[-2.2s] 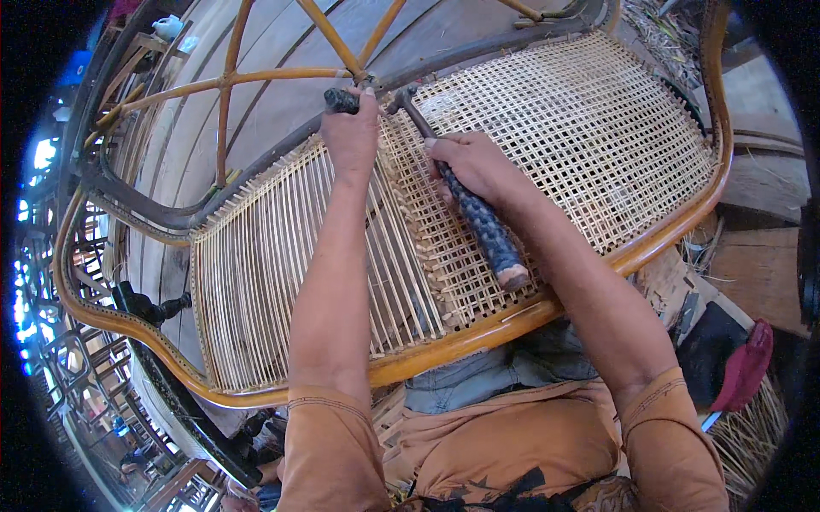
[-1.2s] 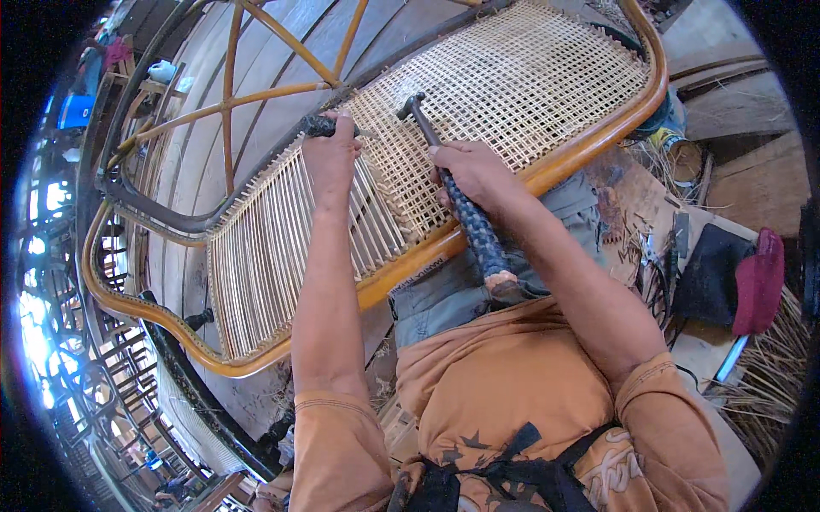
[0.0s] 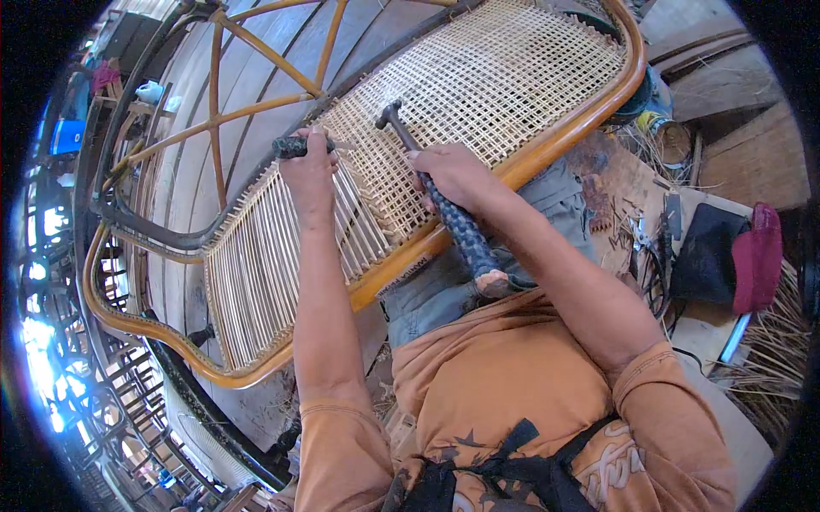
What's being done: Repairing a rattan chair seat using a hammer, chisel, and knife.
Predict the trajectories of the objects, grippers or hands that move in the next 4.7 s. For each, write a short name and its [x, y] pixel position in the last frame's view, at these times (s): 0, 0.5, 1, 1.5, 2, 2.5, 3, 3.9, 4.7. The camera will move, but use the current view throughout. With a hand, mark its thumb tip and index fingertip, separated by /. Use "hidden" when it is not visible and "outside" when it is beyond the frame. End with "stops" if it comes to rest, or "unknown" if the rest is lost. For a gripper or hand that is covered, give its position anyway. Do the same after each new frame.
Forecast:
hammer with dark wrapped handle: [442, 200] [439, 200] [450, 216] [466, 210] [460, 223] [474, 223] [471, 240] [501, 227] [498, 238]
short knife with black wrapped handle: [314, 146] [320, 147] [319, 148] [321, 151] [323, 160] [325, 169] [328, 162] [327, 172] [329, 178]
left hand: [319, 130]/[319, 136] [327, 130]/[328, 137] [324, 130]/[327, 137] [335, 141]/[341, 149] [335, 145]/[340, 153] [334, 152]/[331, 157] [343, 144]/[341, 151] [339, 155]/[340, 163] [338, 159]/[339, 164]
right hand: [409, 156]/[415, 177] [411, 156]/[414, 181] [417, 169]/[425, 196] [433, 169]/[439, 196] [424, 193]/[433, 213] [445, 182]/[453, 206] [437, 194]/[445, 221] [472, 194]/[467, 206] [474, 216]/[462, 212]

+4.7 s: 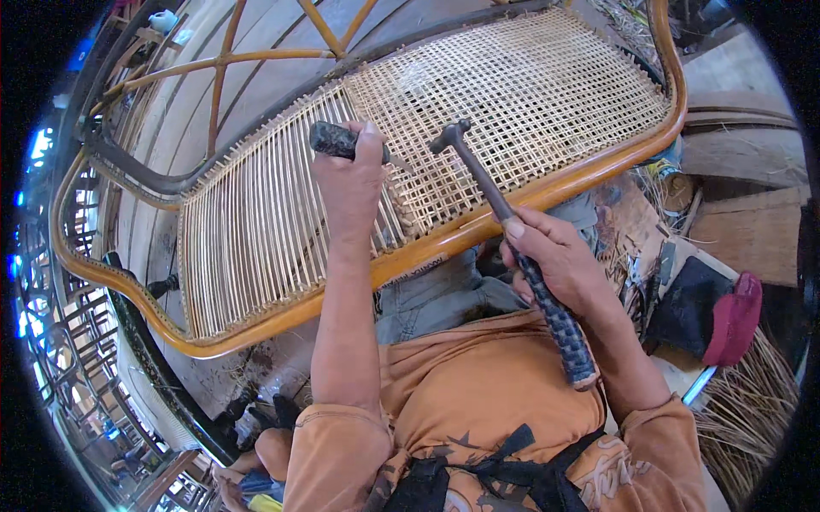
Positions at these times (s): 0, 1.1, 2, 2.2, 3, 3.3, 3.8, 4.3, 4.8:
hammer with dark wrapped handle: [523, 253] [460, 257] stops
short knife with black wrapped handle: [357, 146] [502, 228] [460, 241] [458, 238] [449, 205] [443, 207] [437, 199] [451, 195] [449, 202]
left hand: [373, 127]/[371, 133] [487, 304]/[525, 263] [406, 196]/[425, 191] [408, 197]/[424, 195] [390, 161]/[405, 158] [392, 168]/[407, 164] [393, 164]/[408, 165] [391, 166]/[408, 163] [384, 173]/[406, 170]
right hand: [511, 227]/[492, 218] [504, 212]/[478, 235] [436, 235]/[451, 240] [434, 226]/[445, 243] [423, 192]/[430, 209] [418, 192]/[428, 209] [414, 177]/[417, 197] [430, 178]/[430, 197] [427, 186]/[430, 208]

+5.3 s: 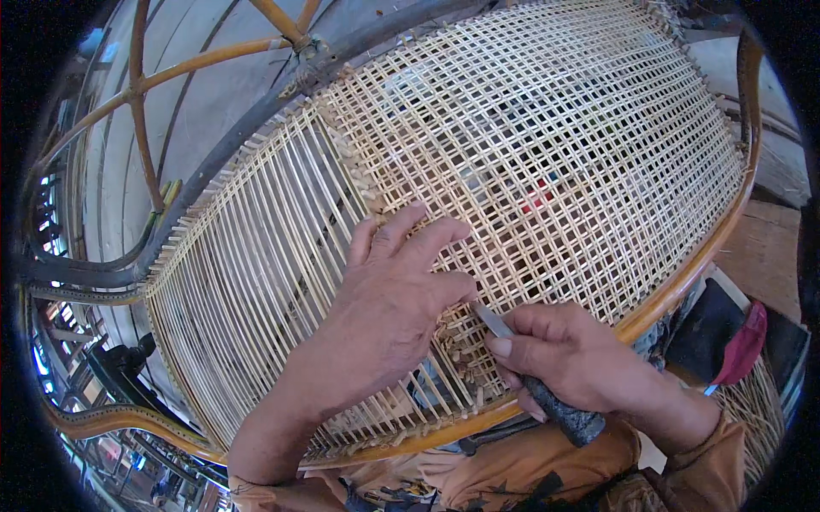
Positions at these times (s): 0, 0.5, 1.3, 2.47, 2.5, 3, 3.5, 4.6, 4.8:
short knife with black wrapped handle: [532, 375] [549, 371] [516, 384] [532, 386] [532, 385] [553, 384] [551, 390] [550, 398] [544, 401]
left hand: [432, 302]/[460, 295] [430, 297]/[459, 295] [429, 307]/[454, 299] [416, 301]/[450, 283] [412, 300]/[448, 281] [388, 348]/[411, 325] [416, 432]/[418, 429] [423, 427]/[429, 421] [422, 428]/[425, 422]
right hand: [490, 346]/[502, 371] [518, 346]/[508, 359] [486, 373]/[483, 375] [501, 361]/[506, 377] [500, 362]/[506, 376] [526, 367]/[518, 374] [521, 373]/[519, 387] [521, 389]/[517, 389] [517, 386]/[524, 399]

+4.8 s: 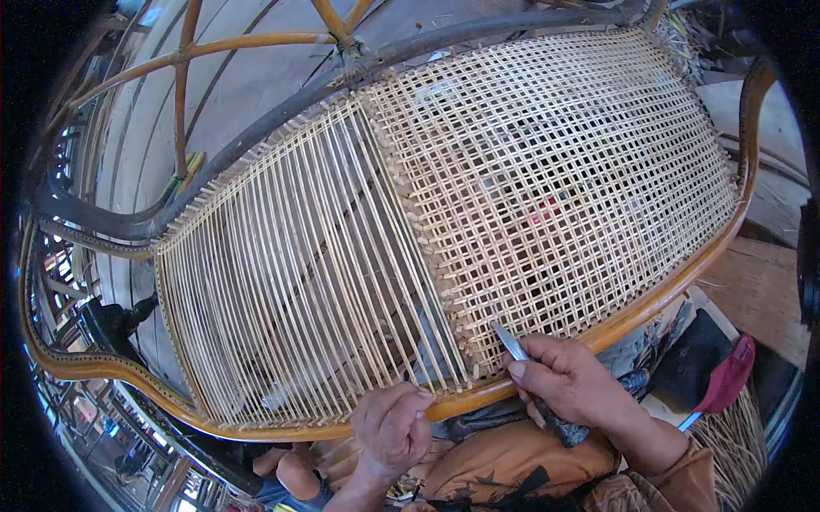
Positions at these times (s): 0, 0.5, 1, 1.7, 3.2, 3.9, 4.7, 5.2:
hammer with dark wrapped handle: [525, 411] [525, 411] [525, 411] [525, 411] [525, 411] [525, 411] [574, 392] [606, 407]
short knife with black wrapped handle: [536, 384] [531, 376] [534, 387] [547, 378] [549, 364] [605, 370] [536, 416] [668, 351]
left hand: [416, 405]/[422, 396] [409, 399]/[419, 394] [404, 394]/[413, 389] [412, 387]/[419, 377] [413, 385]/[422, 379] [569, 420]/[596, 408] [571, 423]/[564, 414] [640, 382]/[643, 354]
right hand: [511, 367]/[517, 382] [508, 356]/[517, 365] [507, 368]/[516, 381] [515, 365]/[528, 382] [518, 349]/[537, 362] [622, 332]/[605, 339] [542, 405]/[546, 381] [664, 363]/[669, 345]

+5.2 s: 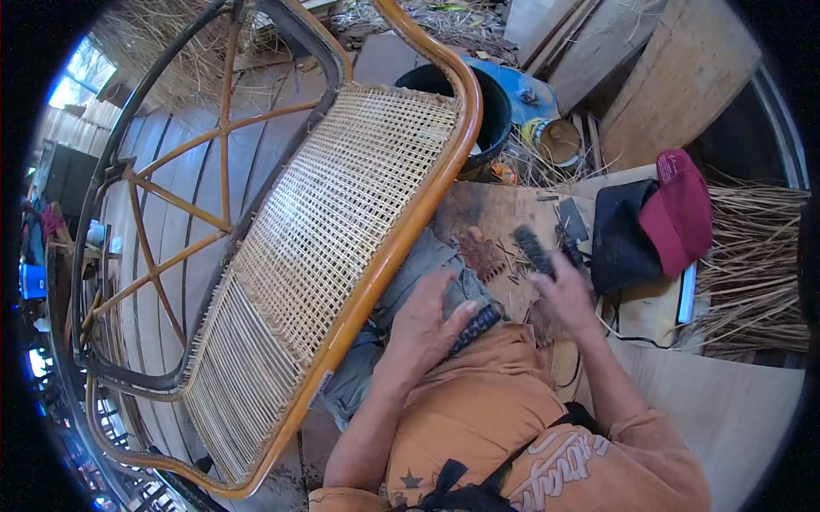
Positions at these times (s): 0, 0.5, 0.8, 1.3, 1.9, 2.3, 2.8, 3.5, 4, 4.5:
hammer with dark wrapped handle: [442, 349] [442, 341] [440, 350] [405, 376] [376, 398] [416, 384] [344, 318] [327, 316] [289, 251] [277, 256]
short knife with black wrapped handle: [541, 260] [547, 277] [547, 277] [547, 277] [547, 277] [547, 277] [547, 277] [547, 277] hidden hidden
flat brown wooden chisel tool: [541, 325] [544, 322] [487, 263] [521, 233] [378, 349] [233, 292] [260, 263] [262, 258] [220, 250] [244, 236]
left hand: [469, 309]/[457, 286] [469, 332]/[465, 315] [468, 330]/[464, 316] [480, 314]/[456, 272] [409, 380]/[346, 312] [238, 284]/[209, 278] [278, 259]/[241, 238] [287, 262]/[254, 233] [214, 241]/[201, 237] [240, 226]/[228, 220]
right hand: [531, 274]/[537, 254] [552, 310]/[564, 292] [493, 259]/[502, 235] [541, 228]/[518, 223] [398, 315]/[382, 325] [440, 384]/[435, 361] [357, 303]/[362, 301] [319, 276]/[323, 294] [305, 231]/[308, 233] [286, 239]/[297, 248]

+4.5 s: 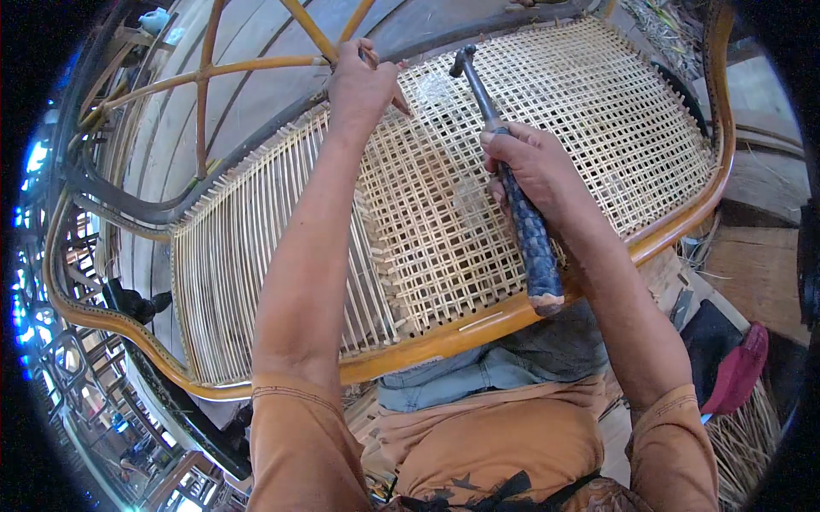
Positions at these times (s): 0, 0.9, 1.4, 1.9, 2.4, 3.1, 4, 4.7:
hammer with dark wrapped handle: [514, 179] [499, 215] [519, 188] [487, 187] [513, 195] [531, 240] [524, 217] [523, 255]
flat brown wooden chisel tool: [386, 82] [399, 76] [376, 71] [395, 66] [363, 68] [397, 95] [392, 84] [392, 89]
left hand: [385, 65]/[366, 49] [407, 68]/[394, 52] [381, 54]/[366, 42] [403, 57]/[388, 41] [361, 49]/[348, 39] [400, 77]/[390, 64] [395, 64]/[383, 55] [393, 69]/[382, 54]
right hand: [484, 138]/[485, 158] [478, 146]/[464, 169] [494, 130]/[488, 151] [465, 122]/[459, 150] [491, 133]/[484, 165] [508, 169]/[501, 200] [501, 146]/[494, 178] [488, 176]/[480, 208]

